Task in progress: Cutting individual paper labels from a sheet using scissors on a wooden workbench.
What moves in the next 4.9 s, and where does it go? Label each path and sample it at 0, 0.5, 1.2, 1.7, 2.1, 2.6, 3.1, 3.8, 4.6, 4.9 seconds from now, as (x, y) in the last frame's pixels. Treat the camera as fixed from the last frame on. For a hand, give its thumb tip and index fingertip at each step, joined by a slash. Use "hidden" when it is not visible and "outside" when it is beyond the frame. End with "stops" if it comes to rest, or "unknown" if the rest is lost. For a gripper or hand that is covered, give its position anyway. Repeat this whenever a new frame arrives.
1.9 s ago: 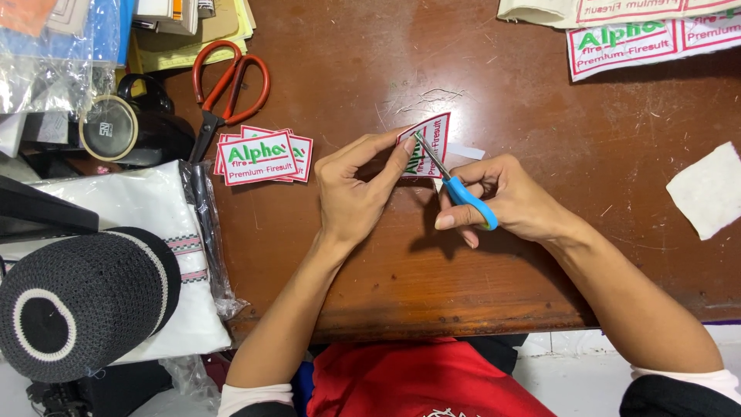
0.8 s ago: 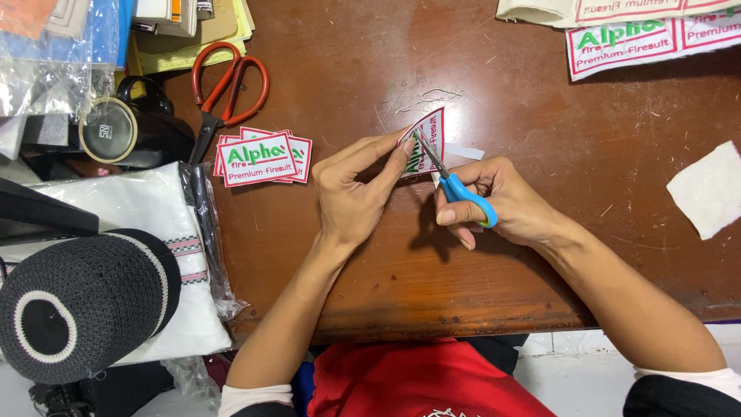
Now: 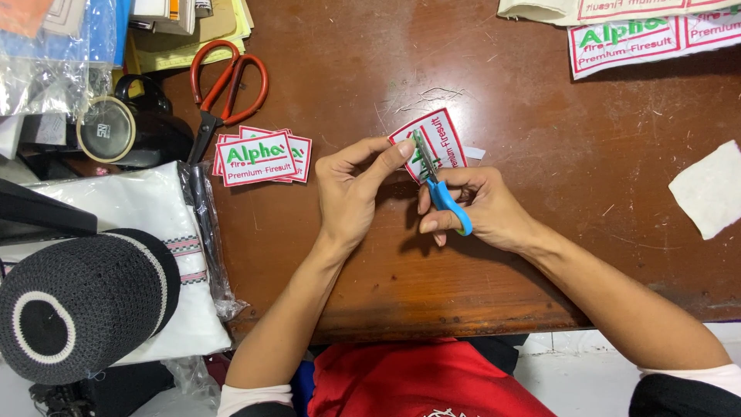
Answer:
blue-handled scissors: (435, 185) (439, 179) (450, 181) (443, 186) (446, 186) (460, 171) (511, 135) (484, 156) (479, 156) (499, 156)
Alpha label with red border: (430, 145) (424, 148) (426, 149) (422, 147) (420, 144) (423, 148) (423, 146) (452, 185) (447, 185) (432, 161)
left hand: (409, 145)/(410, 139) (403, 153)/(409, 148) (402, 151)/(408, 147) (400, 145)/(406, 133) (400, 143)/(408, 129) (403, 148)/(403, 132) (401, 139)/(395, 119) (435, 161)/(439, 151) (428, 165)/(426, 160) (410, 152)/(405, 143)
right hand: (420, 230)/(422, 213) (440, 195)/(439, 185) (453, 187)/(454, 177) (422, 229)/(432, 218) (426, 226)/(437, 222) (431, 209)/(437, 202) (460, 155)/(486, 130) (455, 170)/(462, 168) (451, 165)/(458, 166) (457, 190)/(470, 178)

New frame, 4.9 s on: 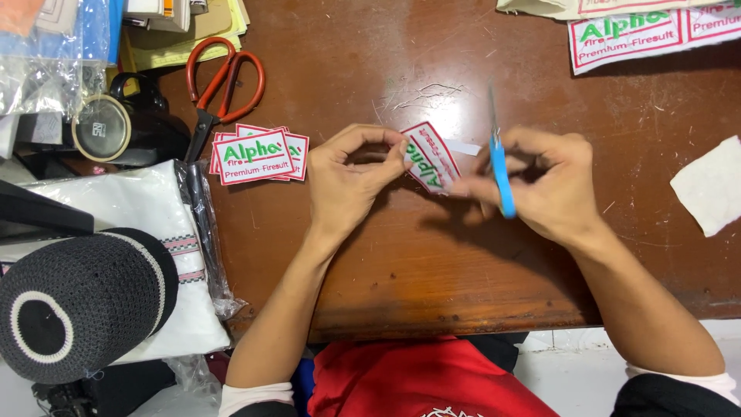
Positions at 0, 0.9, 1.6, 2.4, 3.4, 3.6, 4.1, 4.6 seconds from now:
blue-handled scissors: (498, 153) (450, 185) (483, 143) (486, 139) (496, 140) (490, 143) (489, 141) (452, 184)
Alpha label with red border: (430, 158) (427, 152) (435, 147) (427, 148) (442, 147) (443, 149) (439, 153) (399, 126)
left hand: (408, 149)/(402, 140) (403, 147)/(402, 138) (404, 142)/(401, 137) (412, 150)/(398, 112) (432, 152)/(425, 133) (427, 154)/(428, 149) (423, 152)/(415, 154) (385, 136)/(383, 132)
right hand: (455, 187)/(468, 175) (436, 231)/(444, 222) (451, 168)/(462, 171) (449, 170)/(460, 161) (447, 156)/(465, 133) (452, 152)/(466, 135) (444, 161)/(460, 143) (428, 228)/(435, 206)

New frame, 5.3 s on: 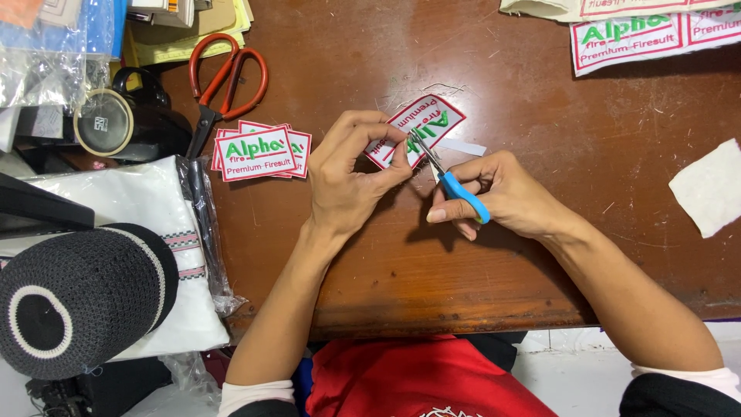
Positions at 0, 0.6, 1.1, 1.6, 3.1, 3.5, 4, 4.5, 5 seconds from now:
blue-handled scissors: (449, 181) (438, 192) (445, 181) (442, 181) (491, 134) (494, 135) (490, 138) (445, 185) (446, 184)
Alpha label with red border: (415, 132) (415, 114) (415, 108) (412, 105) (434, 125) (419, 132) (412, 155) (391, 135) (393, 140)
left hand: (402, 140)/(400, 138) (395, 127)/(397, 120) (401, 130)/(400, 122) (400, 130)/(399, 123) (412, 140)/(406, 115) (427, 160)/(402, 115) (407, 146)/(404, 158) (383, 126)/(385, 138) (378, 135)/(384, 135)
right hand: (430, 222)/(438, 217) (426, 234)/(434, 230) (426, 214)/(432, 221) (424, 218)/(432, 217) (452, 151)/(461, 145) (456, 150)/(463, 145) (453, 156)/(458, 153) (426, 229)/(436, 216) (427, 230)/(434, 215)

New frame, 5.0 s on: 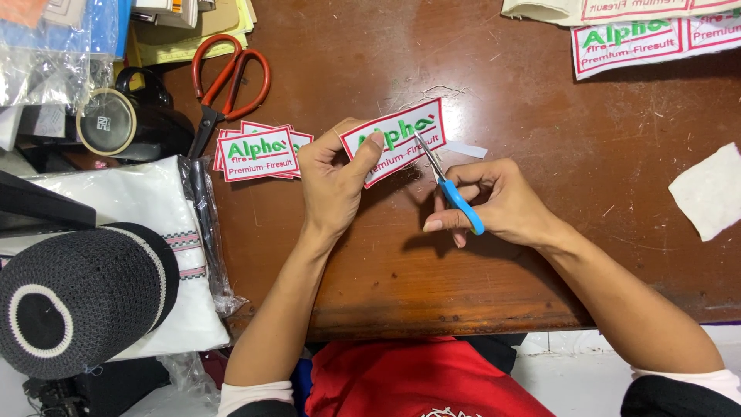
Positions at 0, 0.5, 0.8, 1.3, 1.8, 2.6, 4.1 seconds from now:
blue-handled scissors: (447, 185) (445, 189) (446, 186) (446, 186) (452, 180) (455, 179) (490, 159)
Alpha label with red border: (395, 141) (390, 141) (392, 140) (392, 145) (400, 138) (397, 138) (426, 160)
left hand: (380, 136)/(386, 136) (398, 147)/(391, 140) (401, 147)/(395, 140) (404, 142)/(408, 135) (402, 146)/(404, 139) (397, 145)/(396, 135) (432, 158)/(434, 155)
right hand: (428, 231)/(435, 216) (427, 234)/(434, 219) (428, 230)/(436, 217) (427, 230)/(435, 217) (431, 222)/(438, 210) (434, 219)/(442, 210) (456, 168)/(461, 168)

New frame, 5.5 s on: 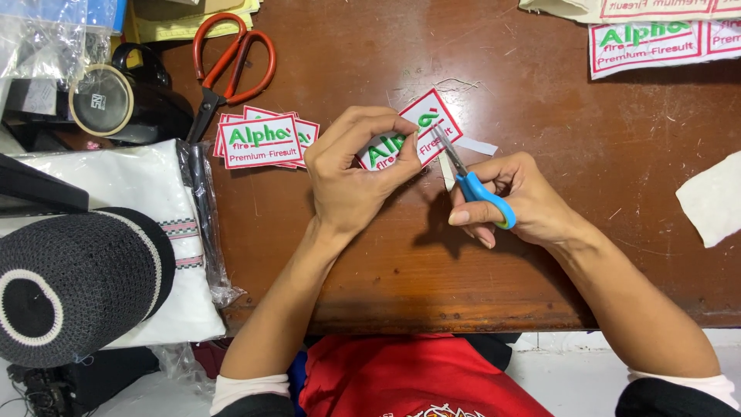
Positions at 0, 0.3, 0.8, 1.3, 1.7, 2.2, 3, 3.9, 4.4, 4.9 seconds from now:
blue-handled scissors: (468, 181) (467, 181) (465, 183) (465, 183) (465, 183) (465, 184) (464, 183) (466, 182) (461, 186) (506, 141)
Alpha label with red border: (409, 136) (409, 139) (403, 141) (403, 143) (405, 142) (404, 143) (402, 147) (406, 151) (405, 152) (431, 161)
left hand: (415, 134)/(411, 131) (420, 138)/(419, 128) (420, 137)/(420, 115) (417, 139)/(421, 119) (417, 140)/(417, 117) (415, 135)/(414, 111) (422, 143)/(426, 117) (417, 144)/(418, 119) (419, 142)/(420, 117) (447, 155)/(441, 119)
right hand: (450, 222)/(457, 221) (449, 224)/(458, 221) (447, 228)/(453, 221) (447, 228)/(453, 222) (448, 227)/(456, 222) (446, 230)/(452, 221) (447, 230)/(454, 223) (447, 229)/(455, 216) (444, 233)/(455, 222) (465, 159)/(471, 148)

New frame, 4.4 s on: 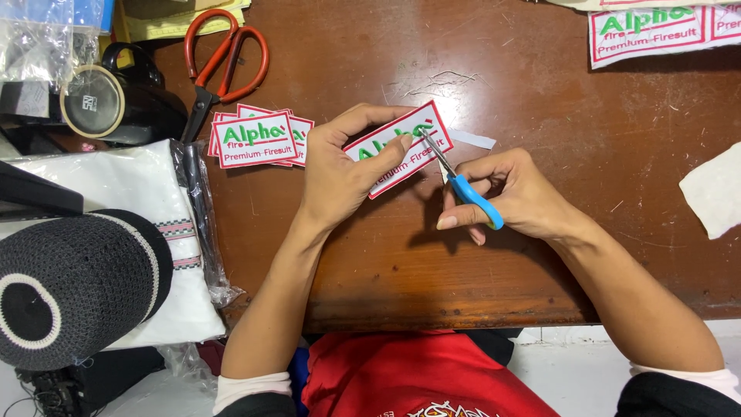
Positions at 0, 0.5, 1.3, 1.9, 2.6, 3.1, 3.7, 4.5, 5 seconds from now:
blue-handled scissors: (457, 182) (503, 134) (487, 151) (480, 152) (539, 110) (502, 137) (454, 183) (453, 182) (448, 183)
Alpha label with red border: (399, 148) (426, 157) (446, 157) (441, 160) (471, 117) (434, 161) (399, 142) stops
left hand: (413, 138)/(414, 112) (442, 151)/(435, 113) (440, 152)/(447, 150) (433, 145)/(436, 148) (407, 165)/(406, 146) (432, 149)/(439, 139) (407, 128)/(407, 123) stops
right hand: (441, 229)/(452, 218) (461, 154)/(467, 143) (451, 159)/(460, 162) (451, 163)/(461, 169) (495, 119)/(507, 122) (460, 157)/(469, 155) (435, 228)/(444, 215) (432, 229)/(440, 216) (431, 226)/(435, 210)

